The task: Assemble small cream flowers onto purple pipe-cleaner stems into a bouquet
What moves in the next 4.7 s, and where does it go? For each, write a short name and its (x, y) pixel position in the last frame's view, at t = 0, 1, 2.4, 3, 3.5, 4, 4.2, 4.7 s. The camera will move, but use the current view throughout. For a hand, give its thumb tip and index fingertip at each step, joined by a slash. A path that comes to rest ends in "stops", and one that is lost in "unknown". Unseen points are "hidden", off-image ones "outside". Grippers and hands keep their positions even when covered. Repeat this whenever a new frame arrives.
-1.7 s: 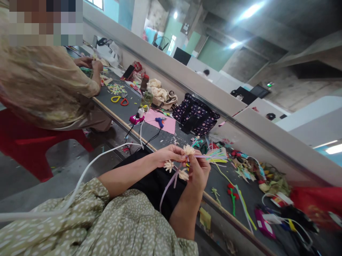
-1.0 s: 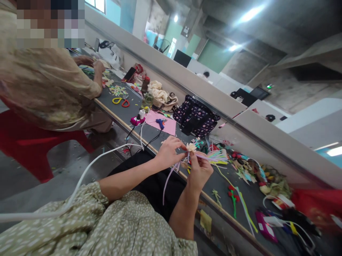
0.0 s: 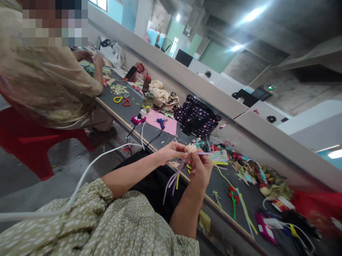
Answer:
left hand: (209, 155)/(208, 157) (209, 153)/(204, 152) (206, 152)/(204, 152) (208, 153)/(205, 152) (207, 151)/(206, 153) (206, 150)/(205, 150) (205, 148)/(205, 149) (209, 152)/(206, 152)

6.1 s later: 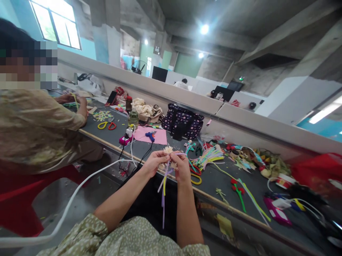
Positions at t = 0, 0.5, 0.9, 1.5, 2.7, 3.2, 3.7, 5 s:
cream flower bouquet with purple and yellow pipe-cleaner stems: (168, 164) (170, 151) (172, 147) (168, 149) (169, 164) (168, 171) (169, 172) (170, 168)
left hand: (189, 157)/(189, 157) (190, 147)/(189, 148) (193, 146)/(191, 146) (190, 147)/(189, 147) (190, 158)/(189, 159) (191, 163)/(189, 165) (189, 162)/(190, 163) (184, 162)/(187, 158)
right hand: (191, 154)/(190, 155) (203, 149)/(203, 146) (194, 143)/(193, 144) (192, 144)/(190, 145) (192, 158)/(192, 160) (192, 163)/(194, 166) (193, 162)/(193, 163) (192, 158)/(191, 159)

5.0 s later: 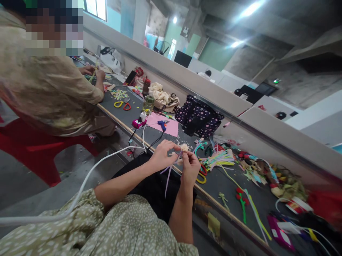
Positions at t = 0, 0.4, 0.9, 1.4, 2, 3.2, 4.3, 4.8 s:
left hand: (195, 154)/(198, 151) (198, 153)/(199, 153) (204, 158)/(201, 157) (203, 157)/(202, 155) (204, 156)/(202, 156) (202, 153)/(203, 153) (202, 157)/(202, 156) (203, 156)/(201, 159)

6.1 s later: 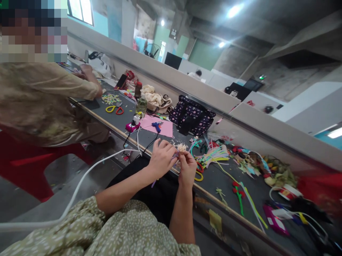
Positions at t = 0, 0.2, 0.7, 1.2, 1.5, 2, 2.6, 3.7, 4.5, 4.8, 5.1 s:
cream flower bouquet with purple and yellow pipe-cleaner stems: (178, 154) (178, 153) (175, 155) (173, 158) (172, 160) (173, 157) (172, 156) (178, 151) (178, 159) (180, 159) (183, 155)
left hand: (196, 156)/(196, 155) (195, 155)/(195, 155) (194, 153)/(195, 155) (197, 155)/(195, 156) (196, 158)/(194, 160) (198, 157)/(196, 156) (195, 157)/(193, 158) (194, 154)/(197, 154) (200, 159)/(198, 159) (203, 158)/(200, 158) (201, 152)/(201, 149)
right hand: (199, 152)/(198, 153) (199, 153)/(198, 152) (198, 154)/(196, 153) (198, 155)/(198, 155) (198, 156)/(198, 157) (199, 154)/(198, 155) (198, 154)/(196, 157) (199, 153)/(198, 153) (202, 156)/(201, 158) (204, 156)/(202, 155) (207, 153)/(206, 152)

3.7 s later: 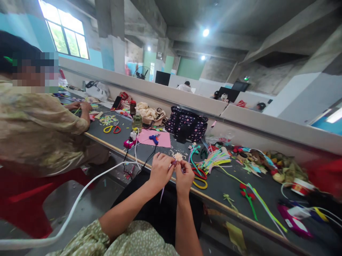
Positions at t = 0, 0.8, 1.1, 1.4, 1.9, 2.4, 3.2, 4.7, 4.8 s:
cream flower bouquet with purple and yellow pipe-cleaner stems: (176, 163) (176, 171) (179, 171) (182, 166) (180, 163) (178, 164) (177, 172) (176, 177) (176, 176)
left hand: (192, 164)/(194, 163) (197, 168)/(196, 168) (200, 166)/(199, 166) (197, 161)/(198, 158) (196, 163)/(197, 162) (197, 161)/(196, 163) (198, 167)/(196, 167) (195, 169)/(195, 171) (195, 169)/(196, 171)
right hand: (196, 162)/(196, 162) (199, 165)/(199, 166) (201, 164)/(200, 163) (204, 161)/(204, 160) (200, 161)/(199, 161) (199, 162)/(199, 162) (199, 165)/(198, 164) stops

